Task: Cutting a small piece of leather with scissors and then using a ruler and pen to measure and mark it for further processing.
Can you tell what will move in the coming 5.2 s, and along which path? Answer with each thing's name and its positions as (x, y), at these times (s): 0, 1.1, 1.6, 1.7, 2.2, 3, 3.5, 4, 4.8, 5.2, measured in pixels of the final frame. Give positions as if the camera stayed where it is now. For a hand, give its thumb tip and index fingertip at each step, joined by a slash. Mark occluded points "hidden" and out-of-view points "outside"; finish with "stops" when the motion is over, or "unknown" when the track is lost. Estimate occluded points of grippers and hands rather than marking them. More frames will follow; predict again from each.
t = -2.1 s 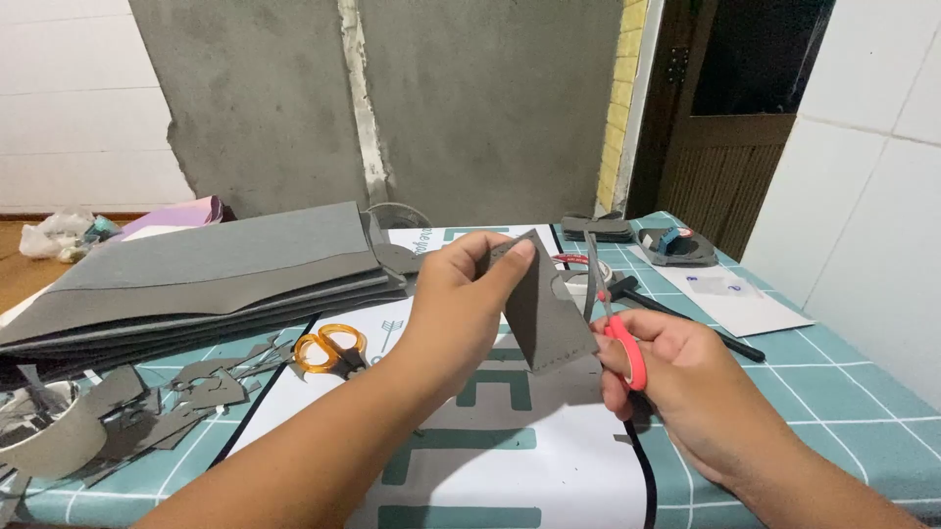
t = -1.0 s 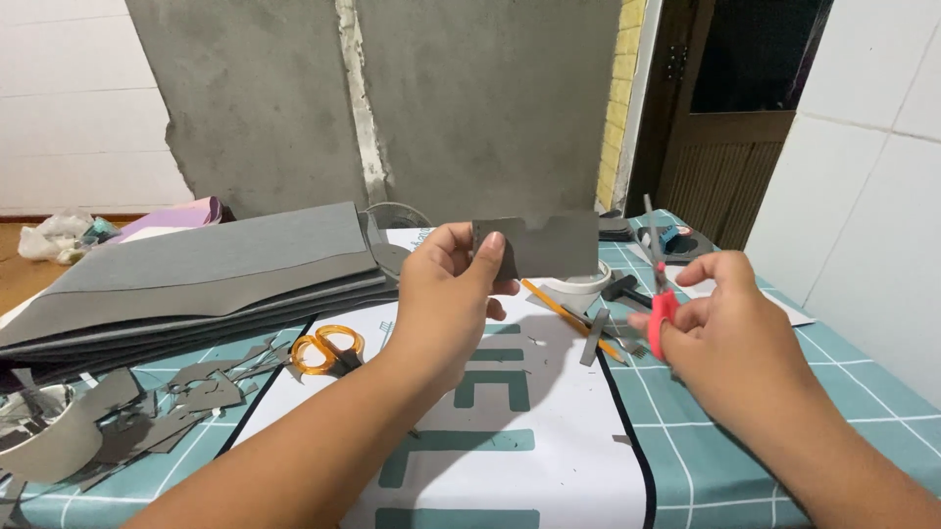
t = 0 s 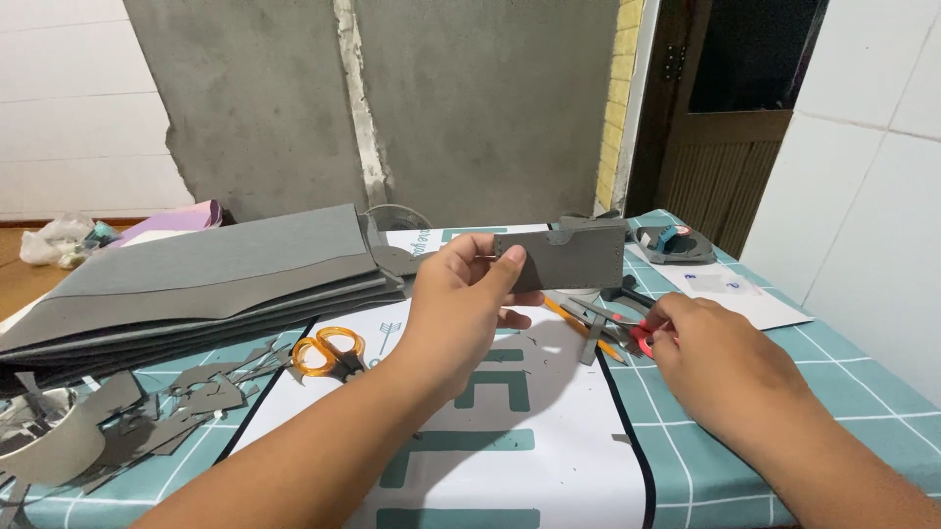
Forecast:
small grey leather card sleeve: (562, 257) (601, 305) (586, 336) (589, 337) (567, 307) (523, 315) (522, 318) (519, 307) (537, 328) (543, 321)
red-handled scissors: (620, 325) (640, 349) hidden hidden hidden (630, 328) (659, 342) (643, 324) (588, 323) (581, 324)
left hand: (516, 250)/(514, 259) (557, 289)/(543, 305) (586, 321)/(571, 326) (588, 328)/(575, 325) (556, 275)/(557, 276) (522, 247)/(522, 268) (523, 242)/(532, 261) (511, 230)/(519, 264) (543, 251)/(592, 273) (539, 248)/(564, 270)
right hand: (672, 333)/(649, 340) (656, 283)/(648, 286) (628, 308)/(625, 308) (630, 307)/(628, 309) (620, 330)/(624, 335) (675, 337)/(653, 333) (688, 354)/(685, 365) (658, 360)/(677, 377) (608, 350)/(590, 320) (594, 351)/(569, 333)

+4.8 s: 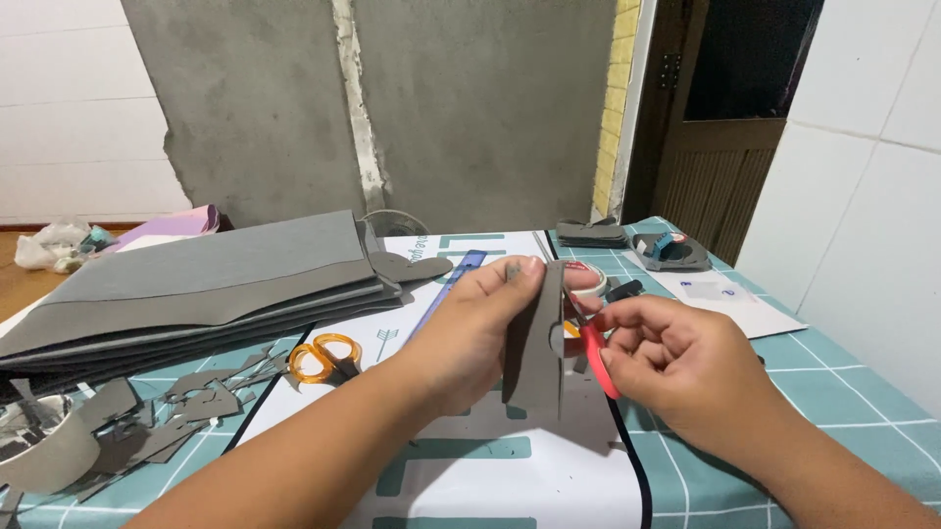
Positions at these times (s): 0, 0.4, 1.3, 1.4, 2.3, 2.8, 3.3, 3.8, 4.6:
small grey leather card sleeve: (535, 335) (541, 328) (553, 314) (555, 315) (563, 324) (566, 342) (565, 340) (567, 341) (575, 347)
red-handled scissors: (585, 329) (579, 331) (593, 351) (595, 351) (596, 372) (602, 364) stops
left hand: (540, 258)/(589, 280) (537, 255)/(561, 277) (543, 249)/(541, 279) (539, 247)/(535, 278) (546, 252)/(527, 298) (554, 262)/(532, 309) (555, 262)/(530, 308) (556, 265)/(534, 309) (566, 270)/(538, 312)
right hand: (605, 356)/(587, 326) (591, 358)/(567, 339) (573, 383)/(571, 376) (571, 386)/(565, 371) (570, 409)/(553, 369) (584, 401)/(560, 366) (579, 398)/(558, 367) stops

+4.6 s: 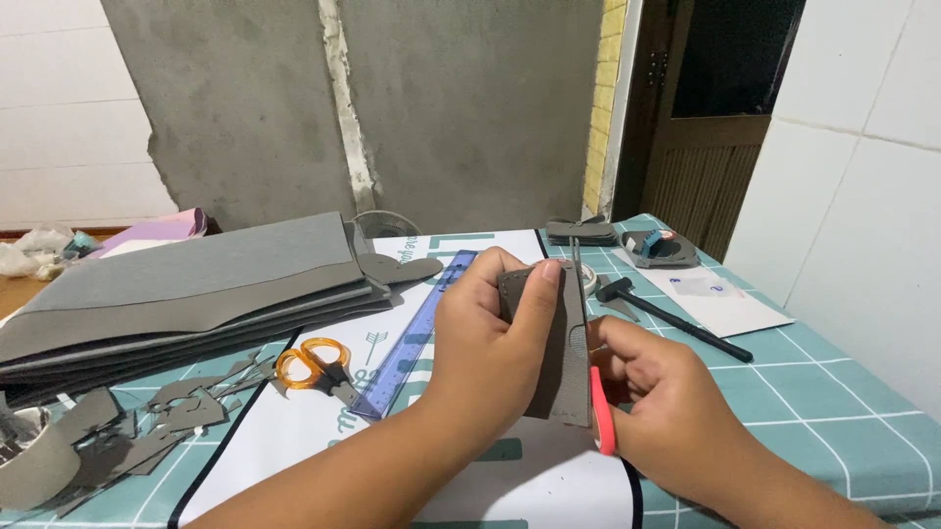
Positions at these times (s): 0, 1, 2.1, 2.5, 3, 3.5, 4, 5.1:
small grey leather card sleeve: (559, 345) (564, 348) (593, 279) (595, 325) (542, 305) (535, 309) (489, 337) (538, 267)
red-handled scissors: (593, 366) (596, 357) (652, 292) (654, 293) (596, 332) (592, 336) (632, 312) (606, 326)
left hand: (549, 269)/(521, 312) (554, 272)/(528, 316) (576, 298)/(570, 293) (567, 285)/(563, 261) (520, 254)/(534, 266) (504, 248)/(523, 277) (510, 250)/(520, 344) (525, 259)/(527, 282)
right hand: (563, 396)/(550, 370) (571, 397)/(552, 368) (619, 293)/(608, 306) (604, 320)/(607, 288) (562, 359)/(550, 332) (563, 367)/(553, 345) (588, 335)/(589, 305) (563, 373)/(575, 329)

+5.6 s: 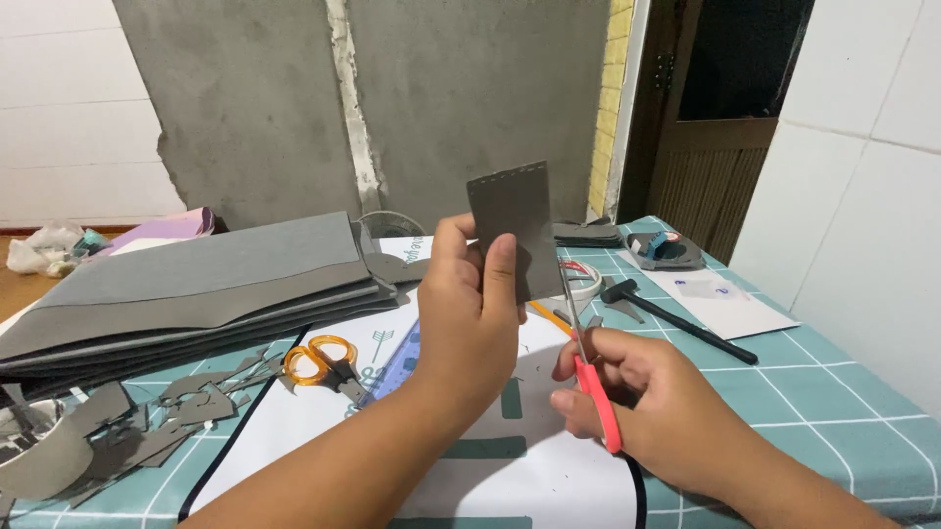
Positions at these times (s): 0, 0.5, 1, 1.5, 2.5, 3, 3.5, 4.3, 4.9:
small grey leather card sleeve: (519, 235) (525, 215) (521, 220) (522, 221) (524, 222) (527, 220) (524, 221) (519, 218) (514, 217)
red-handled scissors: (584, 364) (597, 346) (590, 352) stops
left hand: (506, 241)/(505, 239) (547, 264)/(479, 156) (553, 279)/(553, 226) (562, 285)/(551, 229) (565, 285)/(553, 229) (566, 287)/(556, 229) (565, 284)/(548, 217) (541, 266)/(544, 215) (552, 274)/(544, 219)
right hand: (552, 397)/(567, 392) (565, 373)/(563, 370) (562, 390)/(553, 375) (563, 399)/(553, 375) (563, 394)/(556, 375) (563, 396)/(554, 375) (564, 394)/(556, 374) (559, 388)/(554, 372) (561, 396)/(560, 379)

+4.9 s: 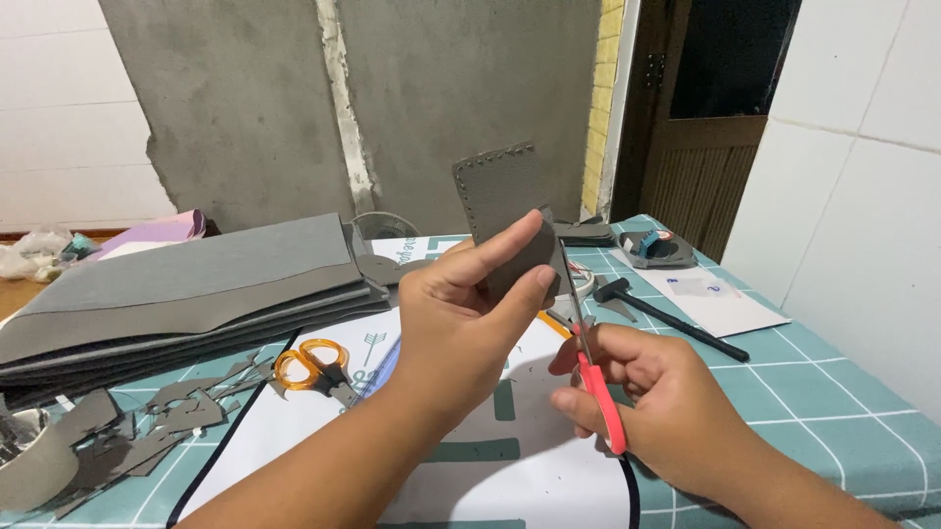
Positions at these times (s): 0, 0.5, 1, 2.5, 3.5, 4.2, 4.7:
small grey leather card sleeve: (506, 217) (509, 217) (516, 221) (519, 232) stops
right hand: (554, 396)/(554, 379) (555, 398)/(554, 377) (557, 383)/(556, 377) (560, 386)/(556, 380) (567, 398)/(563, 378) (568, 402)/(565, 383) (577, 401)/(562, 379)

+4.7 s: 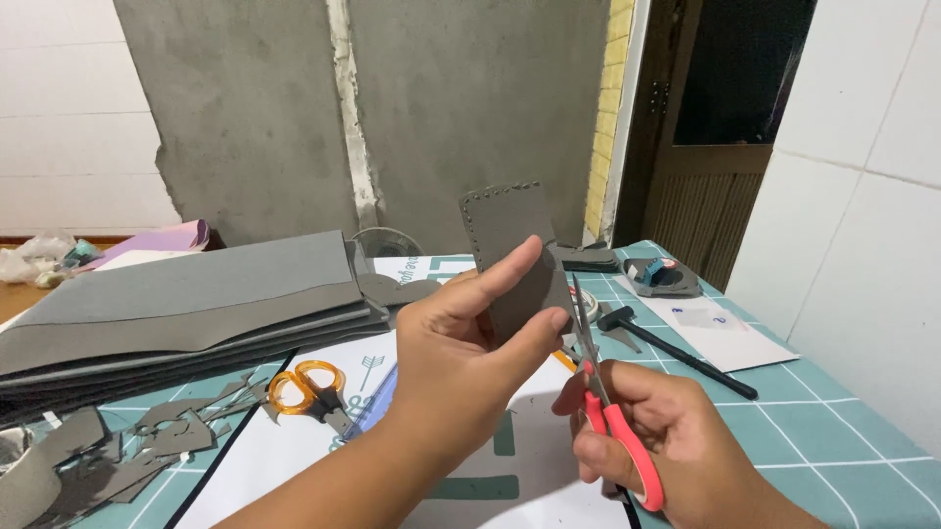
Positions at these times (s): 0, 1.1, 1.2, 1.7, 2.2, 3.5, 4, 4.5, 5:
small grey leather card sleeve: (515, 260) (515, 259) (514, 259) (539, 275) (520, 293) (599, 340) (575, 325) (574, 328) (589, 350)
red-handled scissors: (597, 394) (589, 394) (586, 390) (605, 394) (616, 354) (642, 373) (642, 373) hidden hidden
left hand: (557, 320)/(538, 246) (556, 315)/(535, 243) (557, 315)/(536, 244) (573, 341)/(553, 246) (533, 309)/(524, 236) (568, 337)/(573, 329) (569, 327)/(573, 323) (557, 321)/(538, 341) (604, 367)/(596, 305)
right hand: (577, 440)/(562, 414) (560, 433)/(556, 416) (556, 432)/(556, 418) (577, 440)/(563, 407) (585, 382)/(593, 341) (642, 323)/(637, 309) (614, 351)/(625, 337) (609, 364)/(608, 363) (604, 365)/(601, 364)

